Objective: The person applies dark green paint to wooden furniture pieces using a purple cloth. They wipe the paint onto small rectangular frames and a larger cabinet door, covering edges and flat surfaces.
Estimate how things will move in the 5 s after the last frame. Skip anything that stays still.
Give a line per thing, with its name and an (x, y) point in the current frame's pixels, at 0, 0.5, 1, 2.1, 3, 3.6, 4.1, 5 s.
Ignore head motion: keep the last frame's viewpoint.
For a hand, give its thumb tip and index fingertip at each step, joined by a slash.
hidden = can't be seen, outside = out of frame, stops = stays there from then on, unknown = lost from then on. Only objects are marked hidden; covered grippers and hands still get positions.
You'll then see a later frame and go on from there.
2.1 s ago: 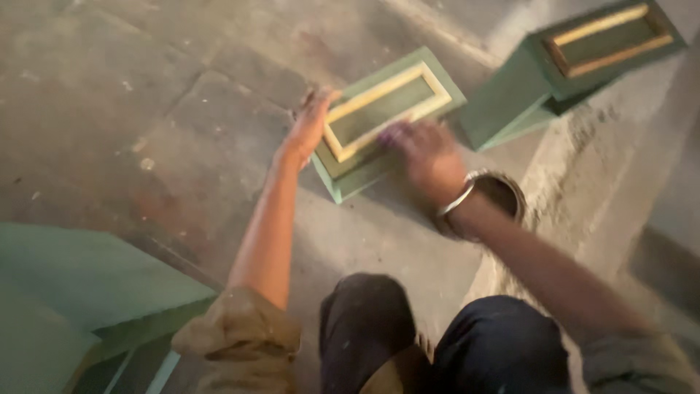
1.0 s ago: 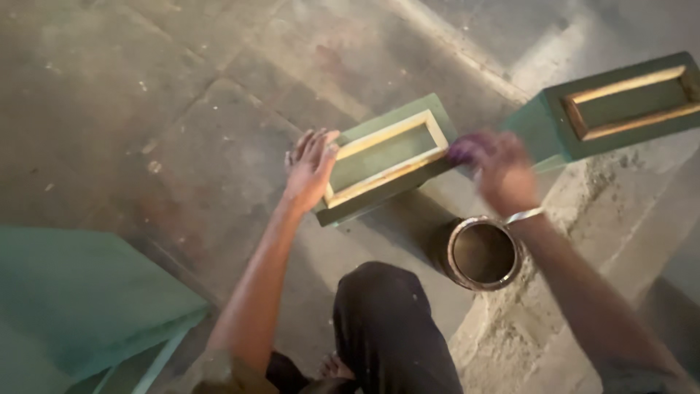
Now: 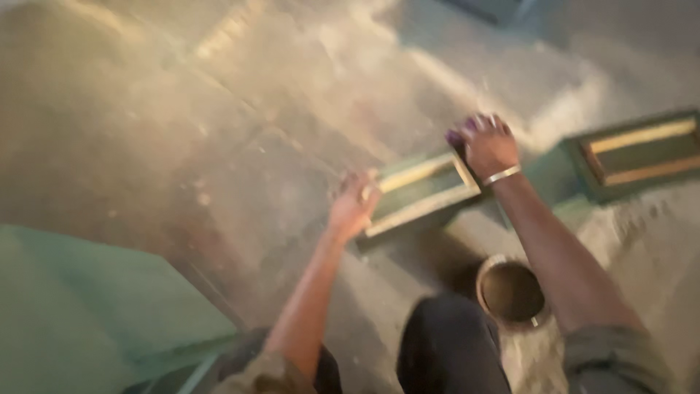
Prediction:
purple cloth: (458, 137) (372, 177) (414, 149) (345, 189) (429, 189) (384, 215) (370, 204) (436, 170)
green drawer with pale wooden trim: (416, 197) (418, 192) (408, 183) (417, 183) (401, 191) (413, 194) (409, 190) (394, 195)
left hand: (377, 189)/(368, 169) (338, 175)/(336, 159) (310, 185)/(327, 178) (297, 188)/(327, 176) (311, 182)/(333, 174) (322, 181)/(345, 176) (325, 181)/(336, 175) (340, 181)/(331, 178)
right hand: (466, 138)/(454, 126) (389, 193)/(373, 180) (418, 159)/(401, 154) (351, 198)/(342, 183) (438, 199)/(415, 189) (396, 218)/(384, 208) (376, 210)/(369, 199) (450, 174)/(445, 165)

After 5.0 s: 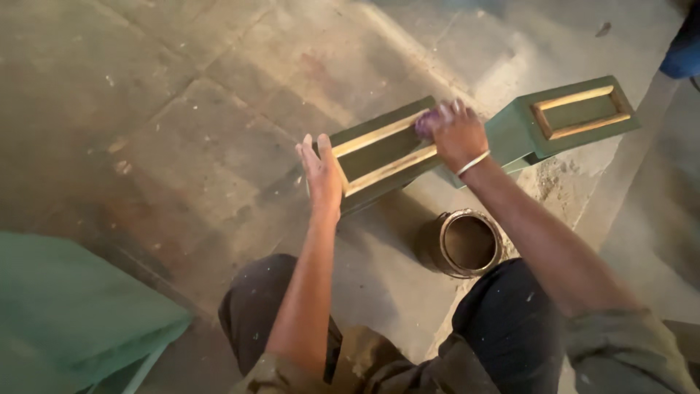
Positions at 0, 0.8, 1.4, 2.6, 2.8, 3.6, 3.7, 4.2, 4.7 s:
purple cloth: (427, 125) (427, 127) (423, 113) (323, 145) (351, 130) (343, 199) (393, 183) (343, 213) (419, 185)
green drawer with pale wooden trim: (383, 153) (372, 148) (376, 150) (395, 147) (387, 150) (395, 151) (393, 152) (399, 152) (391, 154)
left hand: (323, 137)/(309, 133) (302, 138)/(292, 133) (304, 141)/(299, 135) (268, 167)/(290, 145) (266, 165)/(289, 145) (262, 165)/(295, 146) (261, 163)/(294, 146) (269, 159)/(305, 145) (278, 151)/(311, 139)
right hand: (443, 130)/(436, 119) (428, 137)/(415, 130) (434, 122)/(421, 108) (335, 162)/(325, 154) (360, 142)/(339, 136) (359, 219)/(342, 207) (408, 198)/(395, 191) (355, 231)/(341, 220) (415, 181)/(422, 182)

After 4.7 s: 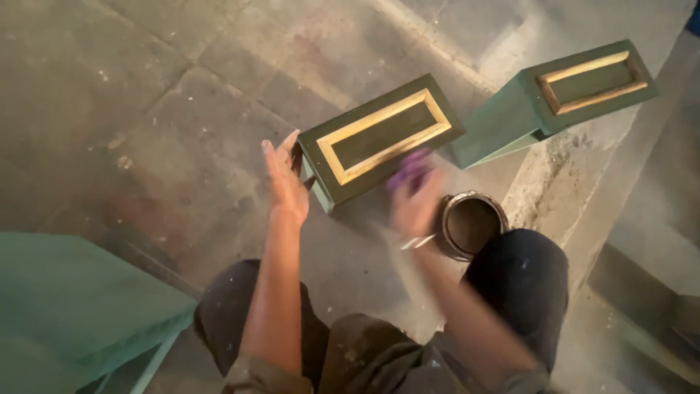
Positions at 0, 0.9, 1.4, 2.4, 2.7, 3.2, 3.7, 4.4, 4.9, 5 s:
purple cloth: (410, 171) (375, 147) (411, 93) (328, 114) (408, 101) (326, 186) (386, 121) (322, 195) (407, 164) (350, 203)
green drawer with pale wooden trim: (381, 140) (371, 142) (366, 138) (369, 139) (355, 138) (375, 127) (376, 131) (387, 123) (380, 126) (387, 125)
left hand: (262, 145)/(297, 130) (279, 142)/(290, 133) (272, 144)/(281, 133) (250, 149)/(269, 134) (256, 146)/(266, 133) (253, 150)/(288, 130) (252, 152)/(288, 133) (247, 154)/(289, 133) (252, 146)/(289, 132) (257, 146)/(295, 132)
right hand: (406, 167)/(413, 167) (376, 154)/(369, 152) (409, 105)/(405, 99) (342, 130)/(318, 120) (416, 115)/(404, 98) (347, 193)/(329, 187) (382, 132)/(368, 123) (348, 202)/(332, 188) (408, 165)/(412, 153) (353, 206)/(361, 189)

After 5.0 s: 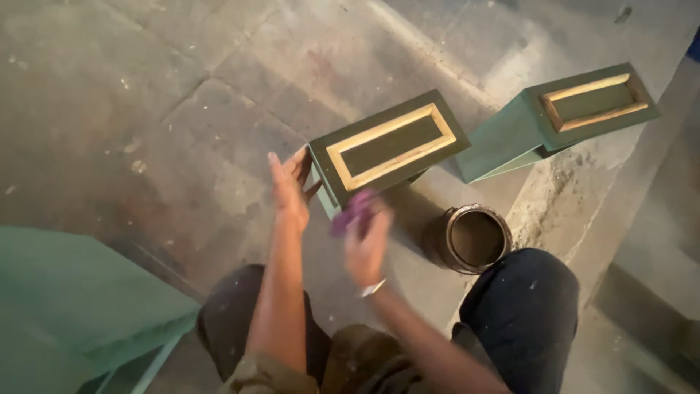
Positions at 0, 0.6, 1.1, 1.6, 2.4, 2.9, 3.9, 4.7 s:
purple cloth: (355, 213) (506, 173) (558, 216) (572, 235) (512, 252) (427, 217) (278, 200) (222, 197)
green drawer with pale wooden trim: (389, 148) (374, 166) (404, 134) (443, 76) (436, 47) stops
open metal paint can: (475, 238) (475, 238) (475, 238) (475, 238) (515, 250) (414, 237) (267, 212) (263, 220)
left hand: (270, 157)/(306, 146) (377, 207)/(392, 204) (413, 102)/(436, 85) (433, 49)/(451, 33) (484, 246)/(477, 219) (393, 233)/(374, 206) (264, 215)/(230, 212) (26, 367)/outside
right hand: (358, 217)/(367, 201) (521, 189)/(512, 159) (566, 236)/(564, 197) (577, 232)/(571, 212) (506, 252)/(504, 238) (422, 234)/(417, 223) (267, 195)/(271, 186) (212, 184)/(197, 184)

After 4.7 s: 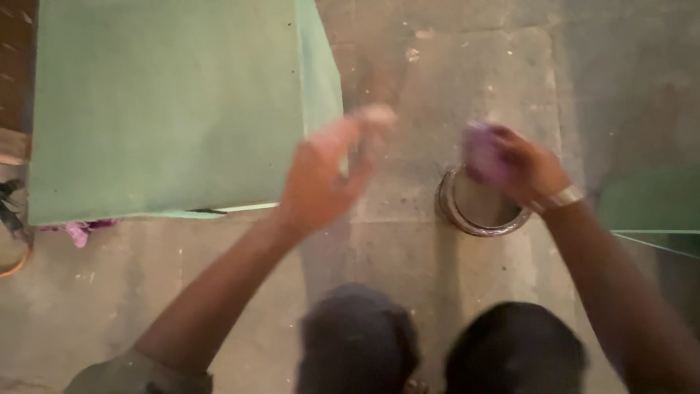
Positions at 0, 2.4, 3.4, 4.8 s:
purple cloth: (488, 155) outside (294, 10) (474, 201)
left hand: (374, 147)/(384, 118) (237, 29)/outside (237, 30)/outside unknown
right hand: (500, 141)/(479, 130) (302, 5)/outside (296, 19)/outside (481, 203)/(480, 199)

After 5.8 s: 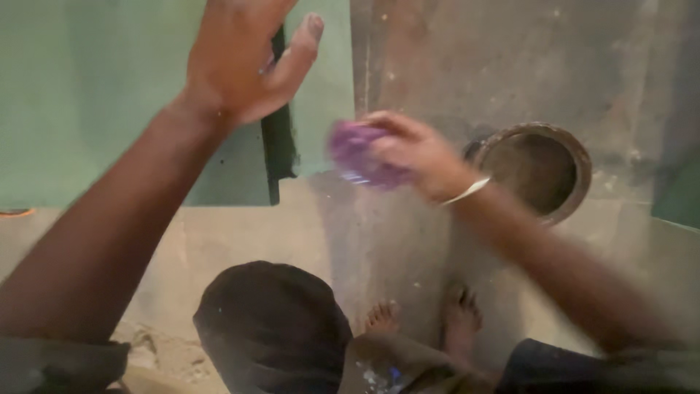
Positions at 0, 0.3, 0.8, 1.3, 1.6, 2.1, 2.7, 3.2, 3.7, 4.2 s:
purple cloth: (366, 153) (359, 154) (362, 150) (310, 158) (373, 157) (368, 87) outside (356, 5) (372, 4) outside
right hand: (383, 153)/(366, 135) (346, 156)/(347, 128) (364, 168)/(357, 140) (331, 167)/(313, 161) (377, 167)/(374, 142) (379, 110)/(370, 85) (368, 15)/outside (367, 20)/outside (365, 1)/outside outside

